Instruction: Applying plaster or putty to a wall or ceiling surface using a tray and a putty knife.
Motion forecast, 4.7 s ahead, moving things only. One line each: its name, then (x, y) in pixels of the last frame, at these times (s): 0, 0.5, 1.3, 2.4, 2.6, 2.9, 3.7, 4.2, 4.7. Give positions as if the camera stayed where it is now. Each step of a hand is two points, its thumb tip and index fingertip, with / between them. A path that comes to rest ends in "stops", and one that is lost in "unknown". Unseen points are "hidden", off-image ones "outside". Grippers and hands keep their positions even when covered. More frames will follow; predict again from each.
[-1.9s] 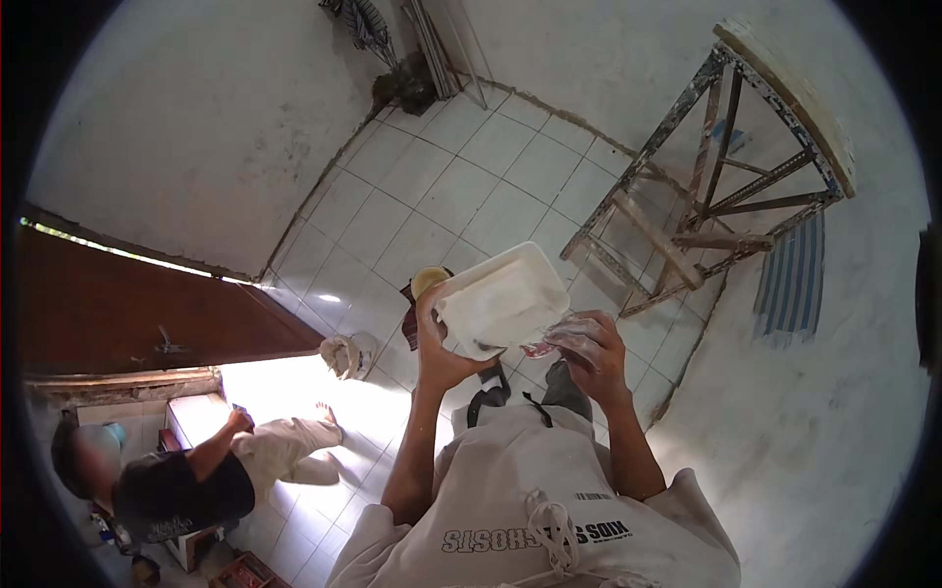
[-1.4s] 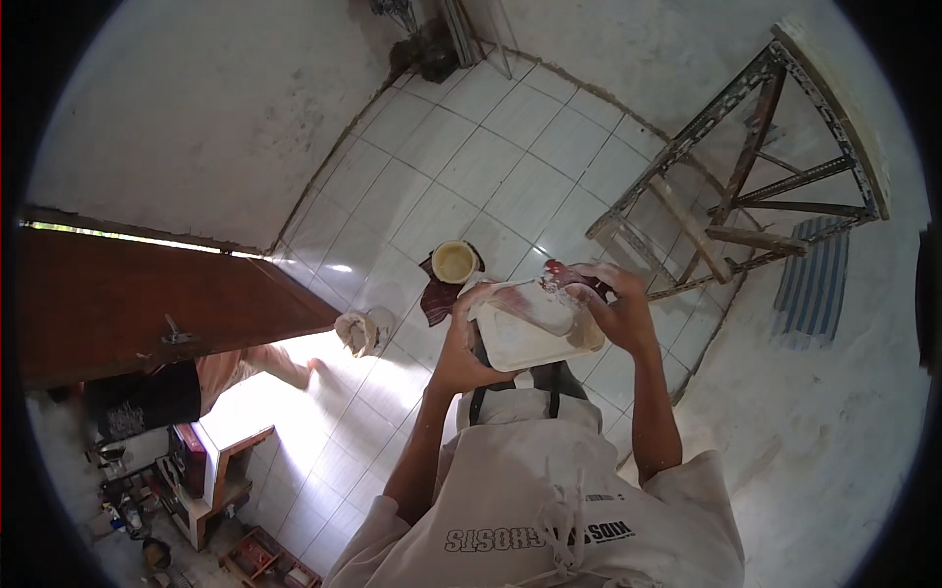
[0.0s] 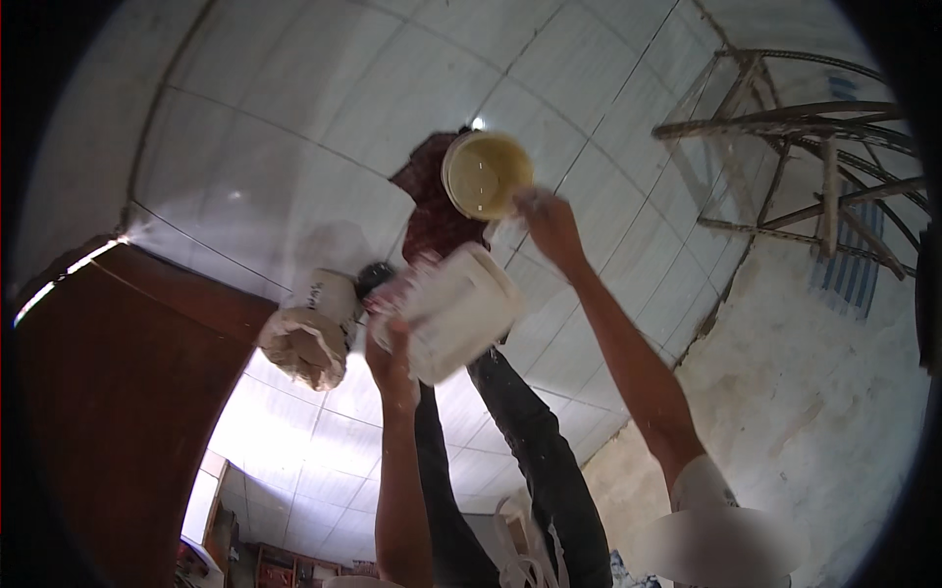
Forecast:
white plastic tray: (456, 313) (422, 261) (419, 262) (444, 233) (447, 232) (453, 229) (439, 225) stops
red-handled putty knife: (417, 294) (387, 255) (387, 257) (414, 220) (418, 217) (418, 215) (405, 211) (396, 209) (394, 212)
clear mug with colorful print: hidden hidden hidden (510, 198) (493, 215) (481, 223) (481, 215) (506, 184) (476, 174)
left hand: (395, 325)/(391, 309) (384, 283)/(382, 277) (387, 283)/(380, 280) (406, 243)/(401, 239) (409, 240)/(405, 237) (407, 238)/(405, 234) (394, 235)/(395, 230) (383, 235)/(386, 227) (381, 238)/(381, 230)
right hand: (517, 205)/(512, 204) (494, 189)/(501, 176) (476, 182)/(481, 172) (523, 216)/(533, 217) (507, 233)/(519, 234) (493, 239)/(504, 241) (487, 235)/(499, 243) (515, 195)/(520, 197) (481, 180)/(488, 178)

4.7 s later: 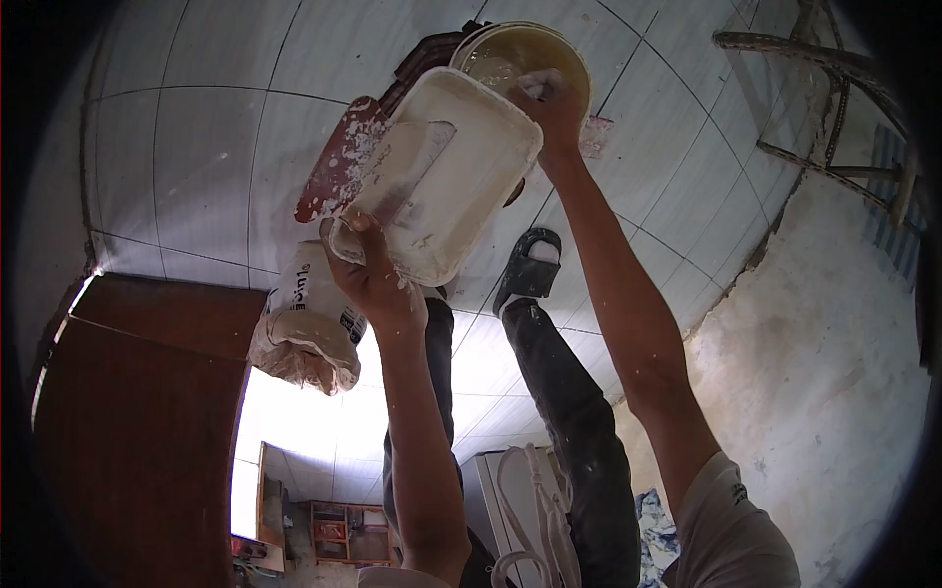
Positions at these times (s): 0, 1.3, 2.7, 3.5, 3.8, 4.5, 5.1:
white plastic tray: (442, 176) (443, 177) (422, 448) (333, 441) (342, 452) (339, 451) (332, 454)
red-handled putty knife: (372, 166) (374, 163) (374, 441) (293, 442) (307, 451) (305, 450) (298, 452)
clear mug with colorful print: (500, 81) (531, 96) hidden hidden hidden hidden hidden
left hand: (356, 218)/(358, 197) (361, 221)/(361, 204) (366, 472)/(364, 448) (284, 469)/(285, 452) (297, 472)/(297, 456) stops
right hand: (510, 90)/(519, 86) (547, 101)/(553, 94) (475, 305)/(472, 299) (338, 287)/(330, 267) (321, 299)/(323, 282) (329, 317)/(321, 297) (328, 330)/(316, 308)

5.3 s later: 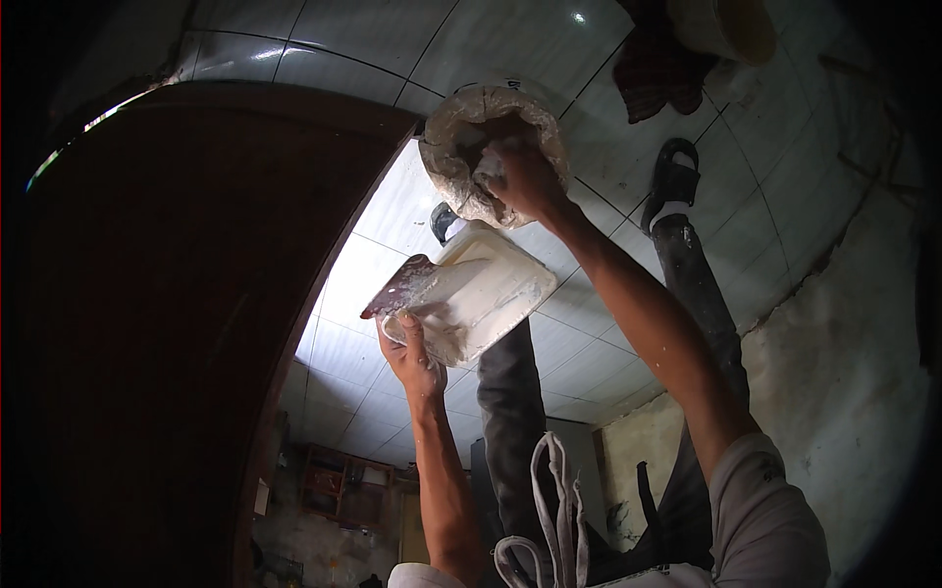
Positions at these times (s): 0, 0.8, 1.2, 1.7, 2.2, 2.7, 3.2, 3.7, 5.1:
white plastic tray: (475, 294) (487, 241) (495, 224) (507, 206) (527, 201) (521, 200) (493, 242) (471, 289) (460, 292)
red-handled putty knife: (421, 285) (422, 236) (422, 220) (449, 193) (469, 187) (468, 187) (426, 240) (413, 290) (396, 290)
translucent powder scoop cup: (493, 169) (610, 165) (654, 150) (622, 205) (597, 227) (611, 190) (654, 142) (495, 161) (487, 165)
left hand: (407, 313)/(406, 298) (416, 278)/(420, 254) (420, 272)/(417, 241) (444, 251)/(441, 224) (463, 241)/(463, 218) (458, 239)/(459, 220) (417, 283)/(420, 263) (399, 317)/(403, 299) (389, 314)/(399, 304)
right hand: (489, 180)/(491, 146) (611, 204)/(634, 131) (655, 183)/(683, 106) (628, 254)/(632, 189) (616, 251)/(603, 207) (613, 247)/(596, 210) (661, 159)/(665, 132) (497, 165)/(500, 137) (506, 162)/(506, 155)

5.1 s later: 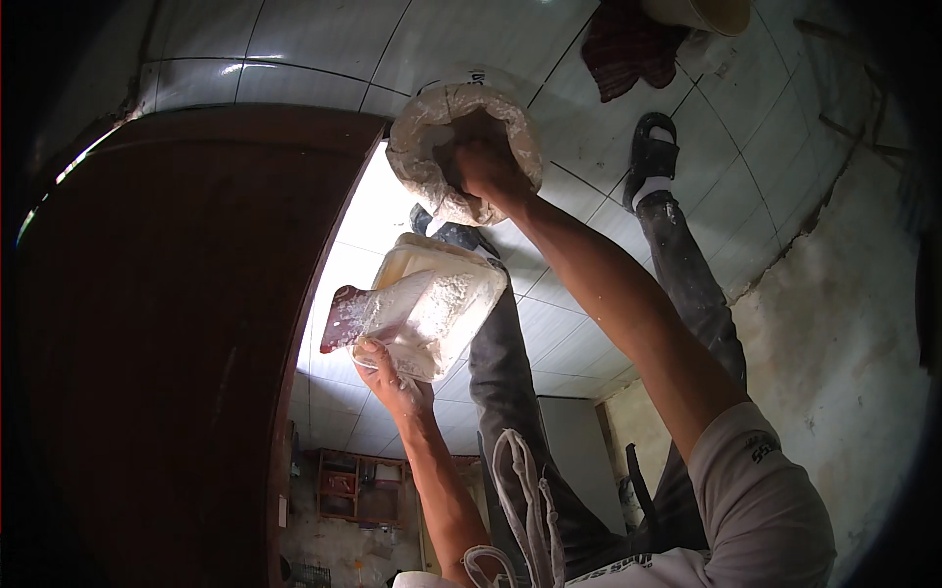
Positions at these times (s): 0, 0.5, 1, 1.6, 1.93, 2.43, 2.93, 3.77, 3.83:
white plastic tray: (434, 306) (426, 300) (448, 277) (481, 237) (486, 253) (465, 304) (665, 526) hidden hidden
red-handled putty knife: (372, 312) (369, 307) (392, 287) (426, 236) (423, 259) (398, 313) outside hidden hidden
translucent powder scoop cup: (453, 166) (468, 153) (543, 189) (568, 199) (589, 150) (496, 146) hidden hidden hidden
left hand: (367, 338)/(377, 324) (368, 339)/(372, 323) (394, 325)/(395, 301) (425, 288)/(424, 260) (425, 305)/(422, 281) (397, 356)/(400, 334) (527, 571)/(539, 517) unknown
right hand: (472, 161)/(472, 153) (476, 178)/(467, 138) (543, 252)/(563, 151) (573, 259)/(583, 184) (581, 217)/(641, 110) (471, 177)/(483, 115) outside unknown

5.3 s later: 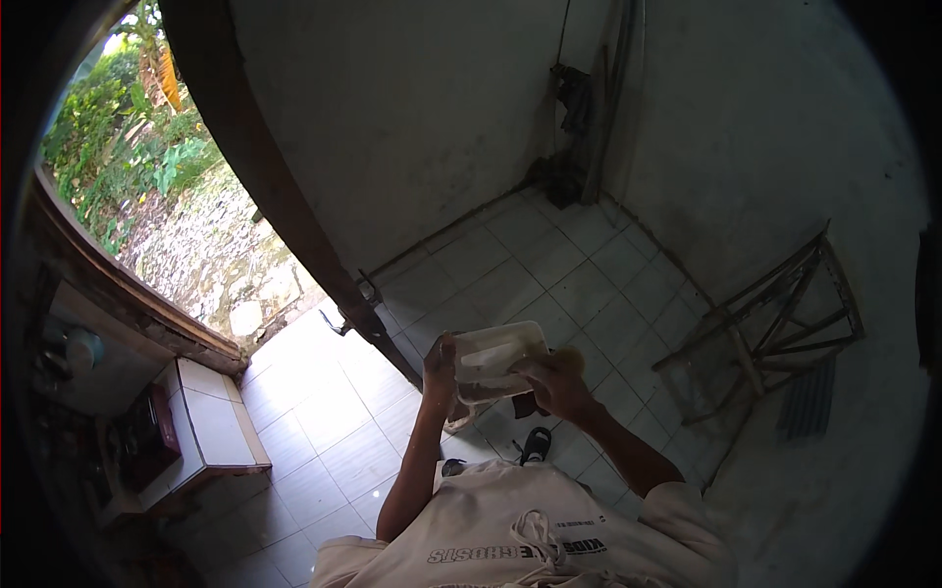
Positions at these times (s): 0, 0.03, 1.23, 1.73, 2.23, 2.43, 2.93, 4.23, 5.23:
white plastic tray: (497, 363) (497, 363) (476, 361) (477, 360) (479, 358) (480, 362) (479, 360) (487, 356) (480, 364)
red-handled putty knife: (508, 363) (513, 360) (492, 353) (493, 361) (486, 365) (493, 358) (499, 355) (504, 355) (516, 353)
left hand: (449, 340)/(459, 339) (449, 340)/(458, 340) (421, 340)/(436, 337) (421, 340)/(438, 339) (423, 338)/(439, 336) (428, 340)/(437, 337) (425, 337)/(440, 336) (433, 336)/(448, 333) (428, 342)/(443, 341)
right hand: (528, 380)/(514, 369) (528, 378)/(515, 367) (514, 365)/(501, 352) (514, 369)/(501, 358) (514, 377)/(495, 366) (518, 374)/(499, 363) (519, 366)/(505, 355) (525, 373)/(511, 361) (520, 367)/(508, 355)

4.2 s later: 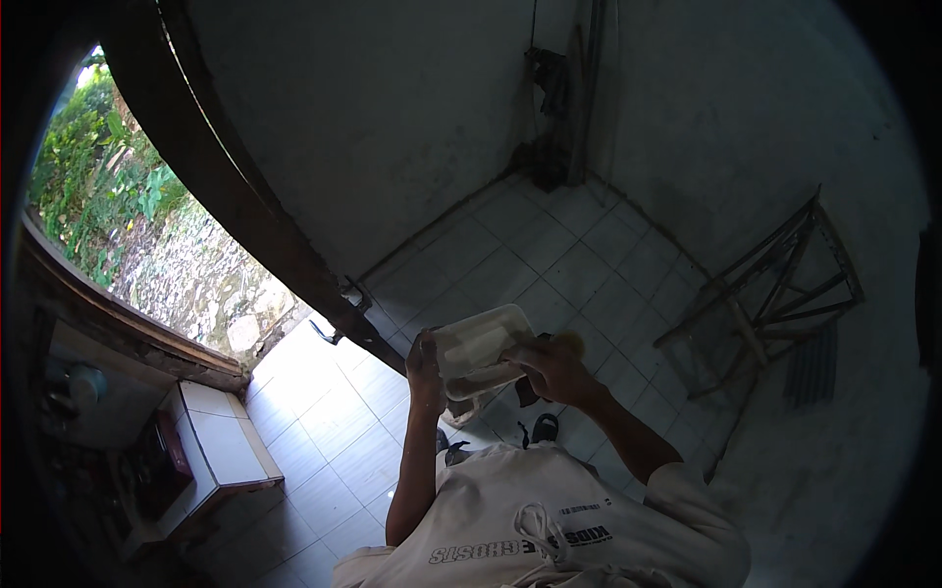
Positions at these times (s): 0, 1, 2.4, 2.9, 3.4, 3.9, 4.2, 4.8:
white plastic tray: (483, 351) (476, 360) (421, 444) (423, 442) (429, 439) (432, 431) (432, 424) (437, 424)
red-handled putty knife: (499, 350) (511, 346) (397, 435) (399, 433) (406, 430) (412, 423) (413, 416) (417, 415)
translucent powder scoop cup: hidden hidden hidden hidden (453, 410) (471, 399) (451, 411) (473, 391)
left hand: (426, 336)/(441, 331) (421, 343)/(437, 340) (400, 438)/(394, 442) (398, 437)/(393, 438) (402, 435)/(402, 437) (408, 430)/(408, 430) (411, 426)/(412, 424) (412, 424)/(413, 424)
right hand: (522, 366)/(507, 355) (516, 361)/(503, 349) (450, 400)/(455, 393) (449, 396)/(453, 394) (453, 417)/(456, 404) (469, 405)/(478, 390) (455, 426)/(457, 403) (467, 402)/(485, 387)

